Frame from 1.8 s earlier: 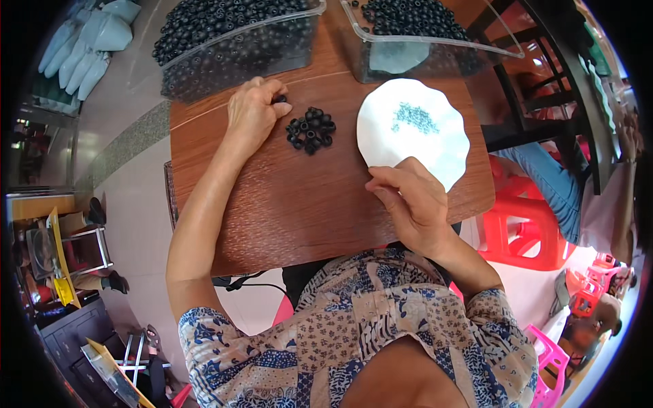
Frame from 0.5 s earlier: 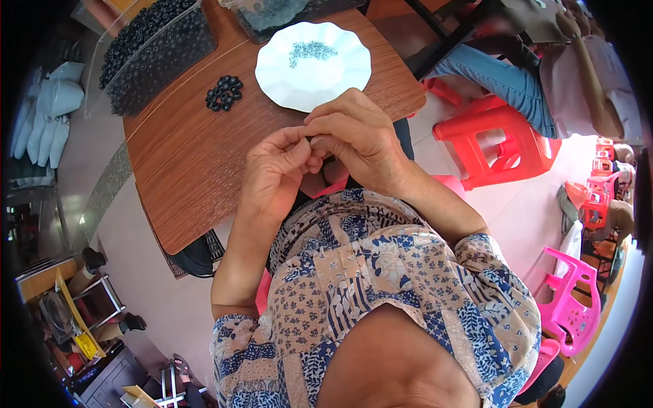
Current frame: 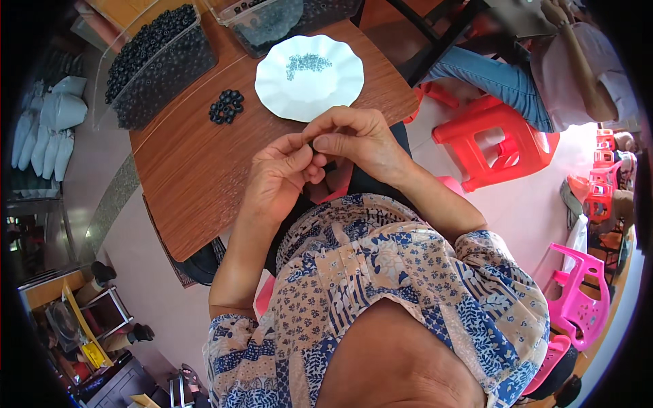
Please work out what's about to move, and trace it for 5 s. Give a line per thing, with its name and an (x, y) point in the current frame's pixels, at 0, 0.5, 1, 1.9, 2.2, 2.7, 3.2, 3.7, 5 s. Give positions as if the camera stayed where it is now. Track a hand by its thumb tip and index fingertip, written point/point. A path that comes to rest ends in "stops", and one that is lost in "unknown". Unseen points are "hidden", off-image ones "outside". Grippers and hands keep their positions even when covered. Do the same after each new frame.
black plastic bead: (311, 147) (280, 147) (281, 144) (284, 145) (289, 125) (289, 113) (276, 119) (264, 125) (248, 169)
small metal spring: hidden hidden hidden hidden (309, 89) (291, 109) hidden hidden hidden
left hand: (305, 145)/(315, 139) (275, 148)/(283, 143) (275, 145)/(284, 140) (278, 146)/(286, 140) (283, 128)/(292, 120) (282, 117)/(291, 106) (269, 114)/(277, 106) (255, 124)/(266, 117) (246, 172)/(252, 166)
right hand: (318, 144)/(311, 143) (317, 57)/(307, 48) (336, 78)/(331, 72) (336, 84)/(330, 81) (320, 91)/(314, 84) (300, 114)/(294, 99) (288, 124)/(266, 105) (275, 128)/(261, 104) (241, 46)/(242, 44)

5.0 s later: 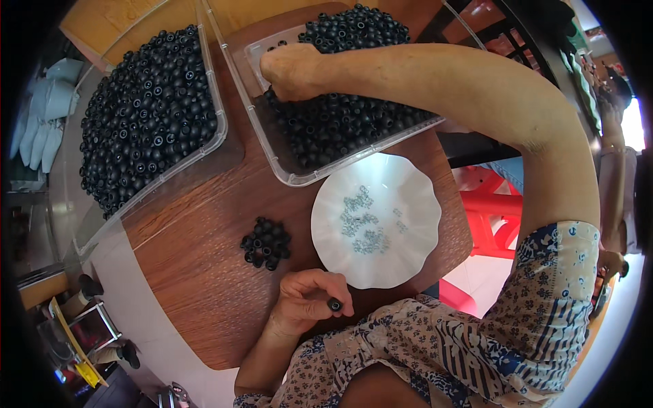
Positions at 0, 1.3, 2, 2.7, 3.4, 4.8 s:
black plastic bead: (335, 304) (401, 238) (416, 250) (416, 246) hidden hidden
left hand: (335, 310)/(339, 298) (392, 245)/(399, 226) (413, 251)/(414, 235) (414, 247)/(413, 234) (405, 242)/(404, 231) (245, 224)/(239, 207)
right hand: (285, 87)/(285, 84) (427, 246)/(419, 236) (431, 249)/(426, 246) (425, 250)/(433, 242) (405, 246)/(418, 241) (422, 154)/(423, 146)

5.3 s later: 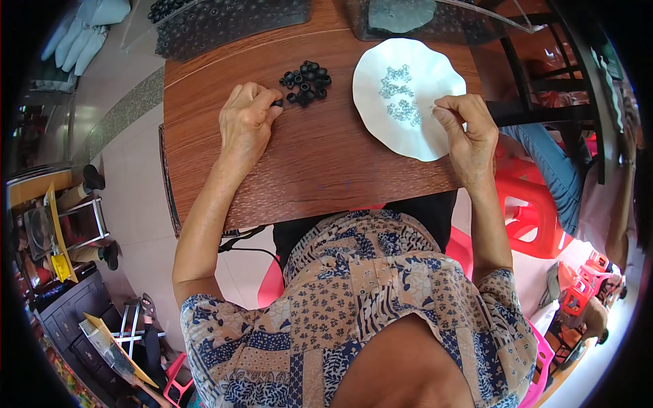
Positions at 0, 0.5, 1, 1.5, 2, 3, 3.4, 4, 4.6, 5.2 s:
black plastic bead: (278, 103) (318, 112) (356, 128) (362, 136) (364, 140) (353, 133) (285, 141) (276, 141) (301, 123) (351, 133)
small metal spring: (434, 107) (406, 115) (375, 129) hidden hidden hidden hidden hidden hidden hidden
left hand: (279, 109)/(281, 96) (311, 112)/(323, 100) (348, 129)/(359, 112) (360, 139)/(356, 106) (362, 143)/(355, 104) (344, 127)/(359, 122) (277, 144)/(289, 135) (269, 141)/(279, 135) (292, 125)/(302, 115) (340, 133)/(352, 121)
right hand: (440, 112)/(443, 105) (415, 122)/(411, 113) (384, 134)/(386, 124) (377, 141)/(379, 132) (374, 149)/(376, 131) (368, 142)/(364, 116) (287, 78)/(279, 73) (284, 79)/(277, 73) (311, 103)/(313, 99) (363, 134)/(361, 120)

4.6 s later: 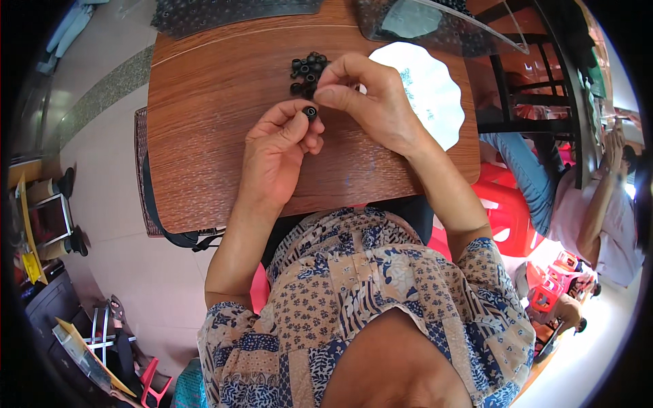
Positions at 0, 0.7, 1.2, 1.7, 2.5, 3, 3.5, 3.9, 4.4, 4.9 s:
black plastic bead: (309, 113) (364, 128) (382, 133) (393, 133) (391, 130) (393, 121) (392, 129) (387, 125) (277, 16) hidden
small black plastic plunger: hidden (374, 123) (389, 132) (399, 130) (399, 122) (398, 116) hidden hidden hidden hidden
left hand: (299, 114)/(310, 106) (354, 128)/(364, 117) (377, 136)/(382, 122) (388, 133)/(391, 125) (389, 130)/(391, 126) (383, 115)/(392, 114) (379, 124)/(385, 122) (377, 122)/(382, 122) (281, 21)/(275, 8) outside
right hand: (322, 94)/(324, 90) (377, 130)/(378, 117) (396, 138)/(398, 126) (404, 138)/(407, 124) (392, 136)/(402, 124) (394, 129)/(408, 107) (389, 137)/(404, 119) (387, 134)/(398, 119) (401, 144)/(408, 121) (401, 138)/(406, 126)

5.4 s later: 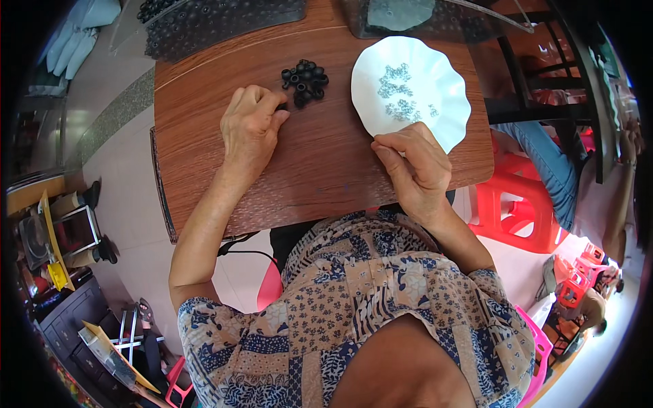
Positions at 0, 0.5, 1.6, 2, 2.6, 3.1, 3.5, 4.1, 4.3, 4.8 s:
black plastic bead: (283, 106) (352, 140) (368, 152) (366, 154) (364, 156) (369, 155) (365, 152) (343, 141) (323, 136) (268, 135)
small metal spring: hidden hidden hidden hidden (427, 119) (376, 153) hidden hidden hidden hidden
left hand: (284, 114)/(287, 98) (344, 139)/(351, 116) (354, 148)/(363, 140) (354, 156)/(360, 149) (353, 157)/(360, 149) (362, 156)/(368, 143) (361, 153)/(367, 139) (339, 145)/(351, 133) (321, 139)/(330, 126) (270, 138)/(276, 124)
right hand: (385, 147)/(383, 139) (369, 147)/(371, 123) (374, 173)/(375, 160) (447, 121)/(445, 110) (433, 122)/(438, 116) (385, 160)/(389, 148) (381, 161)/(379, 149) (364, 159)/(357, 146) (351, 123)/(343, 112) (279, 96)/(283, 90)

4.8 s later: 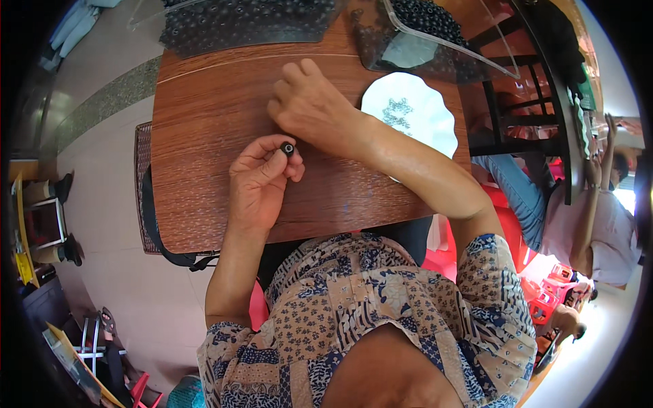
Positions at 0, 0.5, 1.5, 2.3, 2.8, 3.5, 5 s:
black plastic bead: (288, 149) (289, 149) (356, 164) (365, 172) (373, 169) (375, 167) hidden
small black plastic plunger: hidden hidden (364, 163) (374, 172) (379, 167) hidden hidden
left hand: (281, 153)/(287, 140) (281, 153)/(288, 141) (352, 168)/(356, 153) (366, 177)/(365, 161) (371, 173)/(373, 161) (370, 167)/(374, 161) (264, 13)/outside
right hand: (288, 113)/(292, 108) (299, 106)/(294, 102) (369, 170)/(370, 154) (379, 178)/(379, 166) (382, 180)/(387, 161) (382, 174)/(388, 163) (397, 179)/(401, 167)

